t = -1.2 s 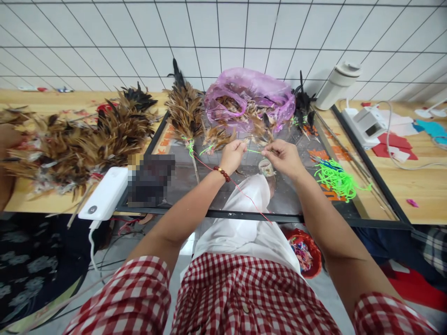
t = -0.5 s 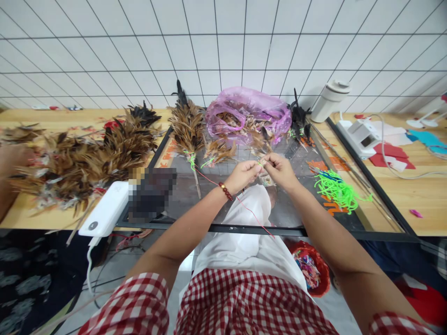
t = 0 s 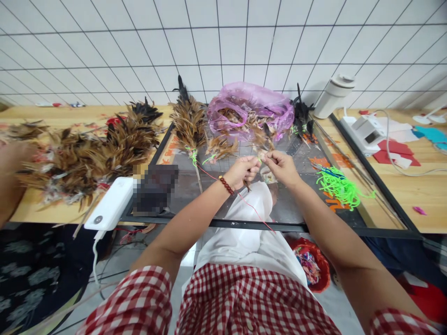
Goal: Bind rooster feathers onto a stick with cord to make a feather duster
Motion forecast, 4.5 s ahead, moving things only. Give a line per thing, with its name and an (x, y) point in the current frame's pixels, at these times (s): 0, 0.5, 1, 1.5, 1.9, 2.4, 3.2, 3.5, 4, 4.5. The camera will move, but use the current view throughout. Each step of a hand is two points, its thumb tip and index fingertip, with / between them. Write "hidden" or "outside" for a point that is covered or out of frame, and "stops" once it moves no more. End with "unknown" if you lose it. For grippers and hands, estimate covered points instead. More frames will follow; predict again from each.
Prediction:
short neon green cord: (261, 160) (268, 165) (258, 159) (249, 153) (247, 152) (253, 155) (254, 159) (255, 161) (256, 161) (257, 152)
small bunch of brown feathers: (249, 179) (264, 176) (261, 176) (251, 169) (251, 169) (253, 170) (255, 172) (254, 174) (254, 174) (255, 171)
left hand: (259, 160)/(257, 166) (270, 167)/(264, 174) (261, 168)/(256, 175) (254, 152)/(250, 164) (254, 153)/(255, 154) (256, 157)/(255, 168) (253, 160)/(253, 169) (252, 159)/(254, 167) (252, 155)/(252, 162) (261, 152)/(259, 155)
right hand: (260, 159)/(262, 163) (261, 161)/(266, 165) (258, 164)/(260, 167) (252, 162)/(259, 166) (255, 162)/(258, 162) (261, 157)/(265, 160) (256, 164)/(258, 161) (252, 170)/(258, 160) (252, 169)/(259, 168) (255, 157)/(263, 163)

